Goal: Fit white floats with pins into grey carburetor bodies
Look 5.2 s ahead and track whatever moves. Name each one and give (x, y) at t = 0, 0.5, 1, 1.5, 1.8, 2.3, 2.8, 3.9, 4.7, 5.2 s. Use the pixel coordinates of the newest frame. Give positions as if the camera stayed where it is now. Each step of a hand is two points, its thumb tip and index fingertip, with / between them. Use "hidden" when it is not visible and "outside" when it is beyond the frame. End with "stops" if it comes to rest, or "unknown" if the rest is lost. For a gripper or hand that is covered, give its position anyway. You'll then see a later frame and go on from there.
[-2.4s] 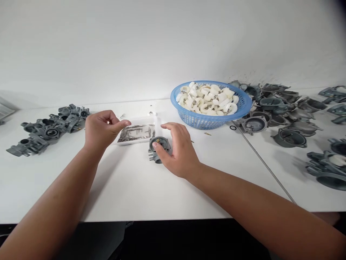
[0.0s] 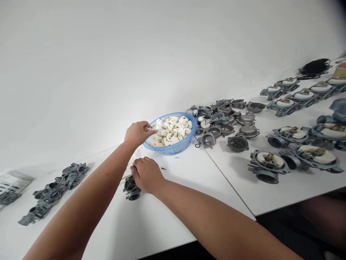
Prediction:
white plastic float: (158, 125) (135, 146) (115, 162) (115, 165) (113, 163) (112, 166) (113, 168) (118, 167) (124, 176) (124, 182)
left hand: (156, 131)/(151, 130) (137, 149)/(134, 149) (114, 167)/(113, 170) (113, 167)/(108, 170) (116, 166)/(110, 172) (122, 170)/(111, 177) (125, 172)/(115, 177) (113, 173)/(114, 175) (127, 190)/(132, 167) (129, 190)/(133, 176)
right hand: (133, 167)/(134, 169) (143, 162)/(142, 166) (142, 165)/(144, 167) (146, 170)/(148, 172) (147, 173)/(149, 173) (146, 172)/(145, 174) (142, 164)/(145, 168) (127, 167)/(126, 167) (130, 175)/(128, 177) (133, 181)/(128, 184)

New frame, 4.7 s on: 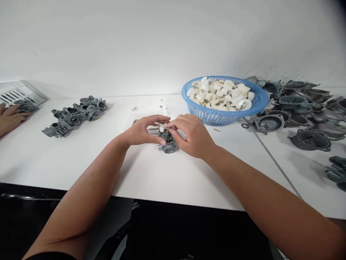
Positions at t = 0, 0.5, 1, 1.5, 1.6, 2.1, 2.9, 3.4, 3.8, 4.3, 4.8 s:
white plastic float: (164, 128) (165, 134) (167, 135) (168, 135) (167, 133) (167, 133) (167, 134) (167, 134) (167, 133) stops
thin metal pin: (178, 134) (178, 134) (178, 134) (178, 134) (178, 134) (178, 134) (177, 133) (178, 127) (173, 127) (178, 131) (175, 137)
left hand: (165, 144)/(171, 122) (166, 144)/(171, 132) (165, 143)/(171, 132) (165, 145)/(170, 131) (165, 143)/(171, 129) (165, 142)/(169, 127) (166, 142)/(171, 129) (167, 142)/(172, 129) (167, 142)/(173, 129) (171, 141)/(170, 130) (172, 140)/(171, 128)
right hand: (173, 129)/(168, 131) (176, 137)/(170, 138) (167, 146)/(167, 128) (166, 155)/(164, 131) (168, 159)/(164, 127) (179, 138)/(177, 134) (183, 136)/(178, 138) (180, 130)/(175, 127) (177, 128)/(175, 131) (177, 130)/(182, 134) (178, 136)/(181, 137)

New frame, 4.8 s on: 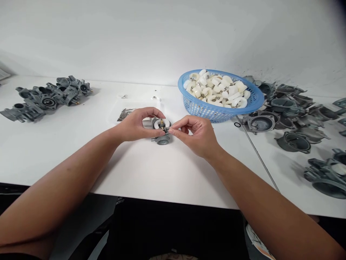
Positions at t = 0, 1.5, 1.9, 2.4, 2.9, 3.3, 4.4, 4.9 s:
right hand: (171, 130)/(174, 131) (169, 128)/(178, 127) (168, 128)/(178, 127) (170, 132)/(172, 132) (171, 130)/(179, 131) (170, 130)/(184, 131) (172, 130)/(175, 130) (171, 131)/(171, 133)

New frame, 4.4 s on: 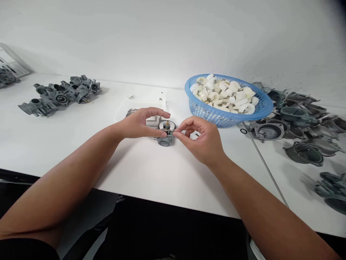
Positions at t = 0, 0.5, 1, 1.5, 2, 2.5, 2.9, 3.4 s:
right hand: (176, 132)/(180, 133) (175, 133)/(176, 135) (175, 133)/(175, 135) (174, 132)/(175, 135) (177, 131)/(172, 133) (171, 136)/(175, 117) (165, 144)/(171, 119) (165, 146)/(173, 120)

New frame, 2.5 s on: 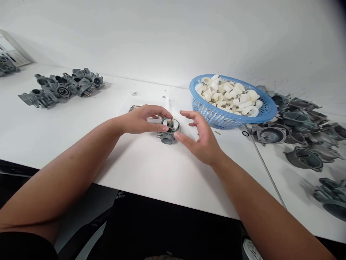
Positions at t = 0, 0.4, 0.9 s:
right hand: (175, 134)/(180, 115) (168, 142)/(175, 117) (168, 144)/(176, 119)

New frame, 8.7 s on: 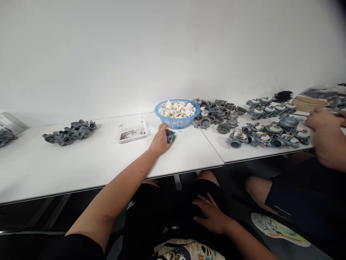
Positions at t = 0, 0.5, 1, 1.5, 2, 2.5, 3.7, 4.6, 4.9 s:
left hand: (171, 141)/(169, 126) (173, 141)/(167, 123) (169, 142)/(170, 129) (163, 139)/(161, 125) (165, 143)/(162, 128) (168, 144)/(167, 133) (172, 141)/(155, 130) (133, 133)/(129, 126) (126, 129)/(122, 124)
right hand: (195, 218)/(191, 203) (195, 219)/(191, 203) (194, 218)/(191, 202) (195, 217)/(191, 202) (195, 215)/(190, 201) (194, 214)/(190, 200) (187, 214)/(178, 196) (184, 111)/(186, 114) (185, 108)/(187, 110)

